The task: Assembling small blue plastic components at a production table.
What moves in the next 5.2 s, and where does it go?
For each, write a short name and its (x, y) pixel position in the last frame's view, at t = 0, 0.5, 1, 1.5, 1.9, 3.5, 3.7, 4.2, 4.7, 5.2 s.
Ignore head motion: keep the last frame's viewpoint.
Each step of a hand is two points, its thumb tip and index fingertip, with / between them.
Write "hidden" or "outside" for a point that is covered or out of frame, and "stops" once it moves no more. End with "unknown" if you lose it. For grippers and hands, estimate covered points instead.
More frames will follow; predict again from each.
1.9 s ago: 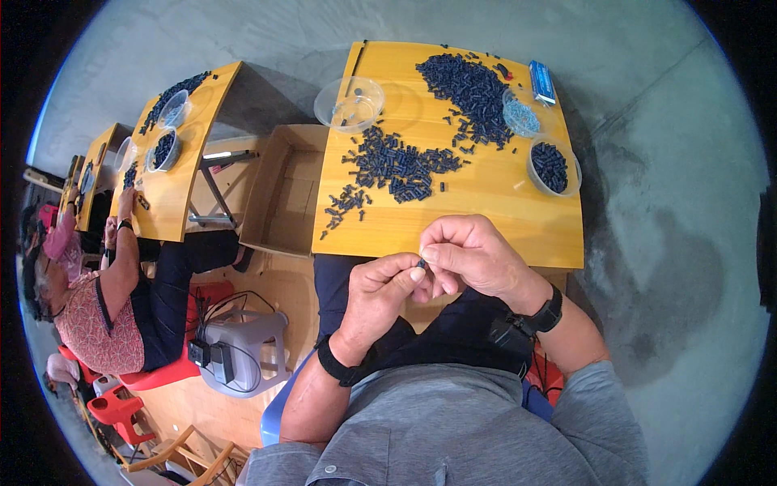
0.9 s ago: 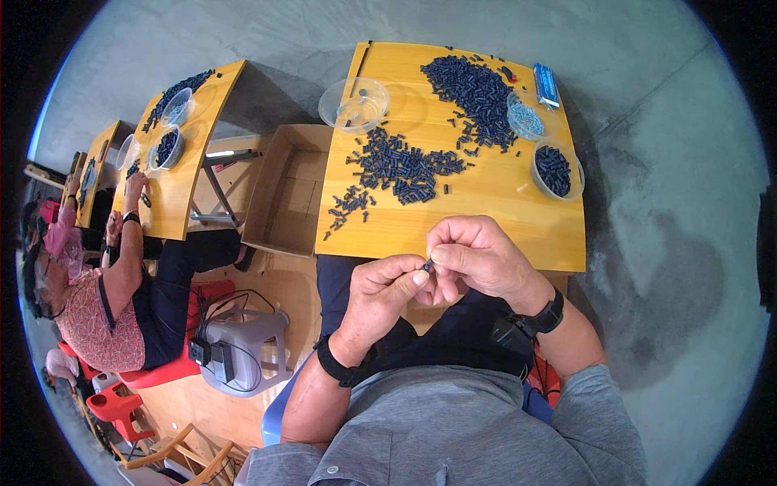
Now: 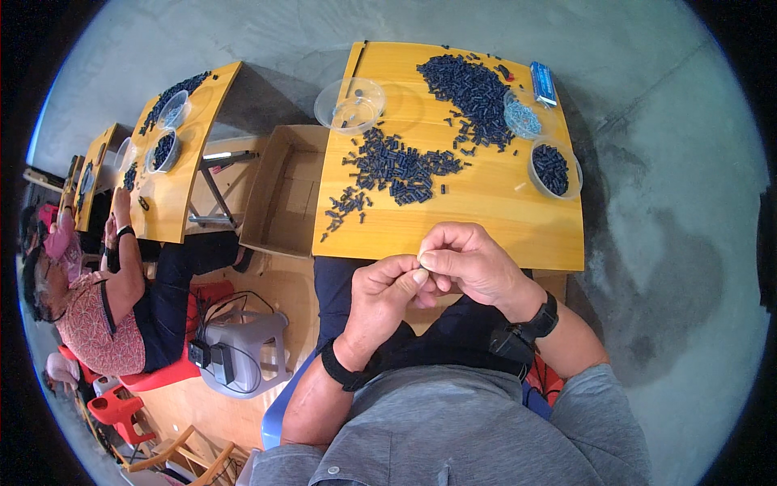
small dark blue plastic component: (422, 267) (432, 263) (434, 260) (439, 278) hidden hidden hidden hidden hidden hidden
left hand: (423, 271)/(435, 270) (429, 271)/(442, 267) (432, 273)/(436, 262) (437, 282)/(445, 285) (442, 293)/(451, 283) (392, 213)/(383, 227) (389, 216)/(381, 231) (397, 206)/(388, 222) (386, 213)/(378, 228) (381, 214)/(373, 227)
right hand: (426, 255)/(426, 264) (436, 250)/(427, 257) (448, 230)/(440, 283) (439, 242)/(446, 296) (433, 270)/(438, 309) (602, 387)/(608, 377) outside/(526, 456) (649, 429)/(649, 417) (499, 474)/(502, 417) (493, 393)/(501, 347)

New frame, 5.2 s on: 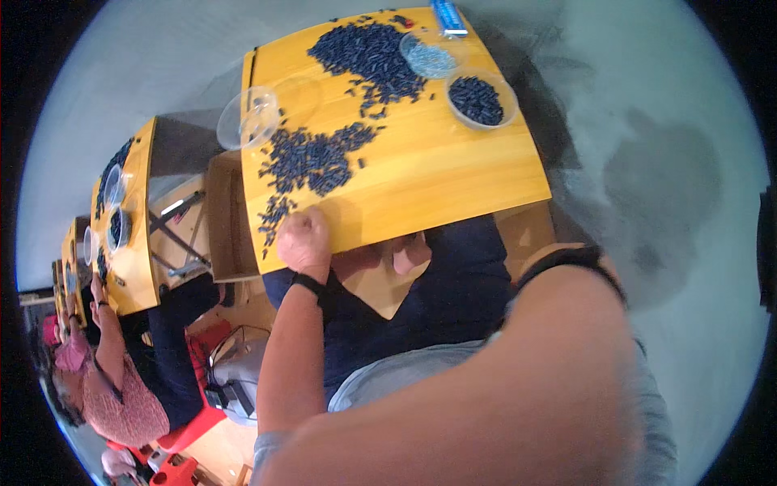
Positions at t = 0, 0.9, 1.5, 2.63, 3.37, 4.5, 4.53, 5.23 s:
pinch of tiny light blue parts: hidden hidden hidden hidden hidden (433, 64) (433, 63) (407, 130)
right hand: (354, 415)/(346, 360) (288, 289)/(274, 267) (436, 57)/(435, 54) (424, 66)/(426, 61) (425, 70)/(421, 65) (427, 58)/(428, 54) (427, 56)/(428, 52) (407, 129)/(408, 130)

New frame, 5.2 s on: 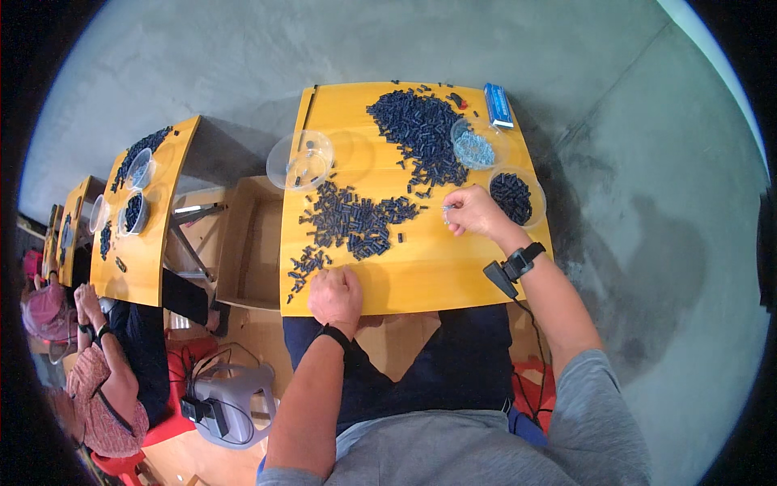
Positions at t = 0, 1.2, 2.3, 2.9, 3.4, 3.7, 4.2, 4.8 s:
small dark blue plastic component: hidden hidden hidden hidden hidden (404, 290) (395, 298) (385, 308)
left hand: (345, 269)/(343, 282) (345, 268)/(343, 280) (347, 268)/(344, 279) (349, 269)/(345, 278) (395, 292)/(388, 273) (405, 294)/(403, 286) (395, 308)/(399, 311) (387, 313)/(390, 312)
right hand: (447, 213)/(446, 213) (426, 263)/(429, 256) (405, 238)/(412, 238) (414, 255)/(414, 255) (410, 272)/(407, 272) (412, 289)/(408, 289) (399, 303)/(393, 306) (410, 248)/(409, 244)

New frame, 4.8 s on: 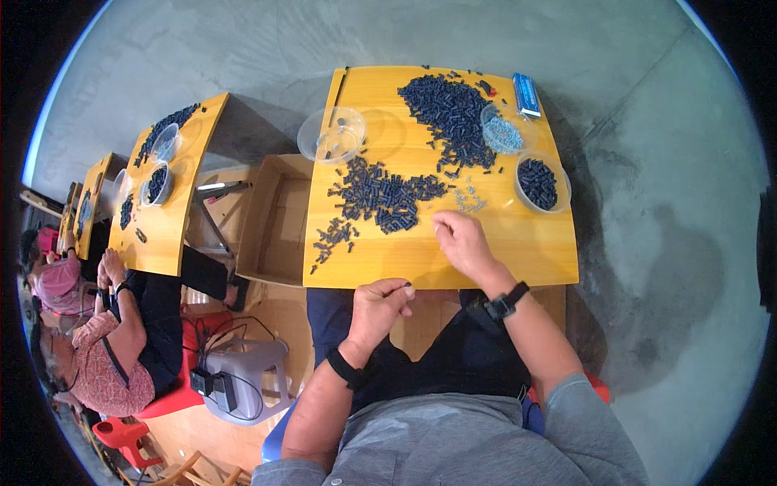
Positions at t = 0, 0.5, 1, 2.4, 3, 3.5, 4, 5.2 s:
small dark blue plastic component: (409, 284) (408, 289) (408, 283) (412, 296) (413, 300) (417, 297) (418, 300) (404, 286)
left hand: (410, 289)/(414, 289) (411, 295)/(413, 290) (410, 290)/(412, 282) (412, 302)/(418, 299) (416, 306)/(421, 304) (415, 302)/(420, 299) (418, 306)/(421, 305) (405, 294)/(407, 287)
right hand: (437, 226)/(436, 223) (430, 208)/(431, 208) (436, 225)/(435, 231) (421, 298)/(418, 297) (424, 304)/(418, 300) (434, 240)/(429, 236) (426, 221)/(419, 215) (431, 220)/(433, 220)

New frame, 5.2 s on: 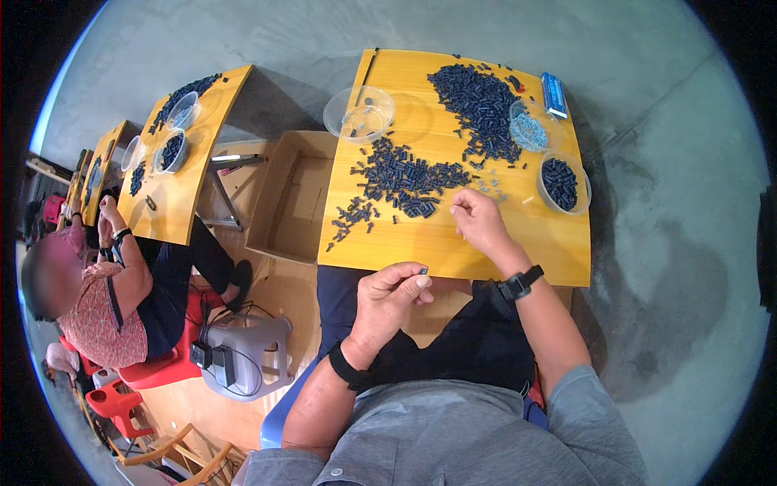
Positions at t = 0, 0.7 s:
right hand: (453, 208)/(455, 208) (446, 275)/(440, 271)

